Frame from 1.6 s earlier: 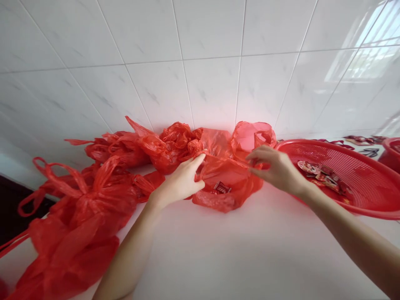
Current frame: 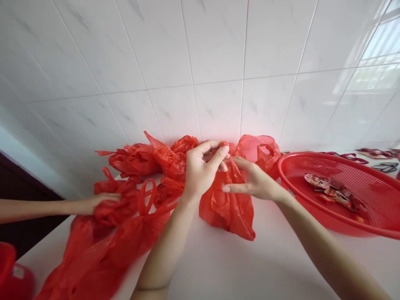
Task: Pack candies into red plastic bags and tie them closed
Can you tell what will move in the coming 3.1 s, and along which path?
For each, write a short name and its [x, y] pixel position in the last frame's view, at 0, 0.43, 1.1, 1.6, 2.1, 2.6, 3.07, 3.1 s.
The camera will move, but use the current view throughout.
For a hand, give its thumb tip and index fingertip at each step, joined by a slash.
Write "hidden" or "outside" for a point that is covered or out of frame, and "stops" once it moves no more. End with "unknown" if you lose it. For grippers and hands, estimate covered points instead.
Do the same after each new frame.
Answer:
red plastic bag with candies: [227, 204] [227, 179] [231, 207] [234, 203] [236, 194] [232, 191] [233, 188] [233, 187]
left hand: [230, 145]/[229, 149] [202, 157]/[206, 146] [231, 162]/[233, 154] [230, 180]/[234, 179] [233, 164]/[233, 169] [235, 156]/[242, 166] [230, 155]/[229, 159] [230, 155]/[228, 159]
right hand: [222, 188]/[220, 167] [241, 154]/[237, 163] [219, 187]/[236, 197] [229, 164]/[231, 180] [229, 166]/[230, 176] [240, 160]/[233, 162] [240, 167]/[227, 158] [240, 167]/[227, 158]

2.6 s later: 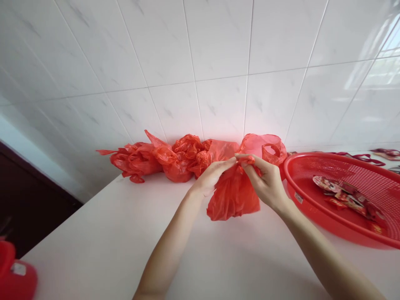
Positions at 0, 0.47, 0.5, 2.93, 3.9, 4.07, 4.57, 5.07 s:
red plastic bag with candies: [233, 195] [235, 192] [235, 192] hidden [77, 237] stops
red bag stuffed with spare bags: [264, 151] [264, 151] [264, 151] [264, 151] [263, 158] [264, 157] [267, 172] [270, 190]
left hand: [238, 158]/[245, 168] [232, 156]/[231, 160] [231, 156]/[230, 160] unknown
right hand: [243, 162]/[235, 163] [242, 170]/[229, 160] [243, 170]/[229, 160] [280, 152]/[278, 151] [266, 169]/[266, 167] [271, 157]/[268, 152] unknown

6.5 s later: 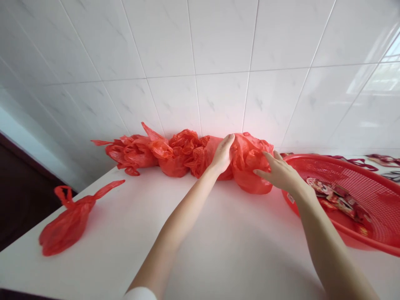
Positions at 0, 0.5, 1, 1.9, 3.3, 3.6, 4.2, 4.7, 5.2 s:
thin red plastic bag: [242, 150] [228, 167] [212, 184] [218, 189] [217, 211] [219, 211] [220, 187] [219, 197] [216, 208]
red bag stuffed with spare bags: [254, 171] [254, 167] [256, 155] stops
right hand: [255, 168]/[261, 152] [246, 186]/[248, 163] [250, 167]/[257, 150] [227, 185]/[222, 180] [218, 202]/[214, 206] [214, 203]/[209, 205] [234, 184]/[236, 181] [247, 193]/[234, 185] [245, 200]/[233, 195]

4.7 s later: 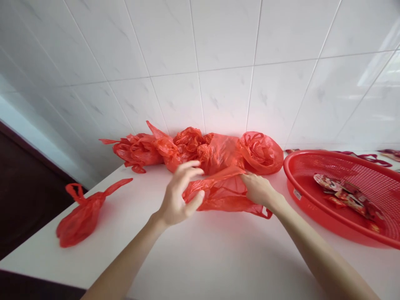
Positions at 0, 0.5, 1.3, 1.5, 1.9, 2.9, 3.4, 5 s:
thin red plastic bag: [224, 193] [221, 204] [218, 210] [222, 209] [233, 208] [229, 209] [226, 207] [239, 226]
left hand: [203, 190]/[204, 178] [199, 221]/[202, 219] [196, 228]/[196, 222] [202, 223]/[202, 222] [225, 228]/[229, 226] [201, 203]/[204, 208] [198, 191]/[201, 189] [215, 205]/[220, 201]
right hand: [252, 189]/[238, 182] [250, 197]/[237, 192] [252, 208]/[244, 211] [254, 213]/[247, 214] [311, 182]/[294, 161] [329, 207]/[319, 198] [329, 185]/[330, 176] unknown

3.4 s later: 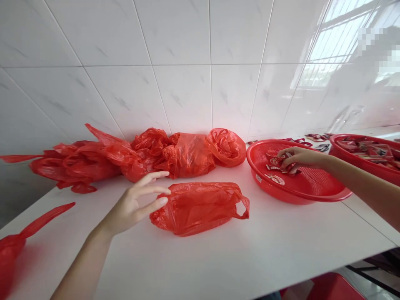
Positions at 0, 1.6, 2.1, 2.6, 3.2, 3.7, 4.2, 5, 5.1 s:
thin red plastic bag: [199, 208] [214, 222] [214, 225] [214, 225] [221, 217] [218, 226] [214, 212] [211, 201] [213, 203]
handful of wrapped candies: hidden hidden [273, 169] [269, 171] [245, 163] [211, 219] [214, 213] [208, 205] [208, 206]
left hand: [167, 199]/[170, 195] [188, 208]/[194, 203] [188, 211]/[193, 206] [187, 210]/[192, 206] [195, 207]/[194, 187] [188, 211]/[192, 186] [181, 206]/[184, 178] [175, 210]/[181, 178] [176, 211]/[181, 178]

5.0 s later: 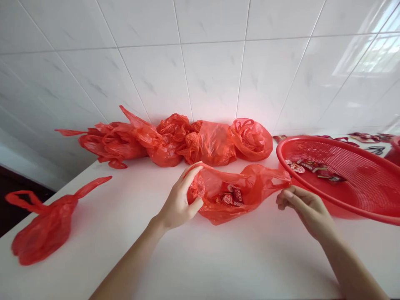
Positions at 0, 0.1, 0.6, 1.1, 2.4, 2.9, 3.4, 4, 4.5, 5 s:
thin red plastic bag: [234, 194] [235, 196] [239, 199] [253, 208] [261, 171] [252, 181] [245, 170] [255, 180] [250, 185] [248, 195]
handful of wrapped candies: [230, 197] [230, 198] [233, 199] [236, 204] hidden hidden hidden hidden hidden hidden
left hand: [197, 196]/[204, 166] [197, 198]/[205, 166] [202, 204]/[213, 172] [209, 214]/[223, 178] [221, 102]/[229, 104] [265, 136]/[259, 141] [254, 120]/[250, 125] [240, 182]/[237, 150] [226, 148]/[222, 153] [252, 166]/[248, 170]
right hand: [278, 194]/[277, 202] [278, 192]/[277, 188] [297, 191]/[299, 185] [321, 214]/[324, 208] [322, 106]/[324, 117] [255, 120]/[259, 130] [261, 156]/[248, 154] [275, 150]/[262, 154] [284, 151]/[280, 171] [258, 161]/[255, 174]

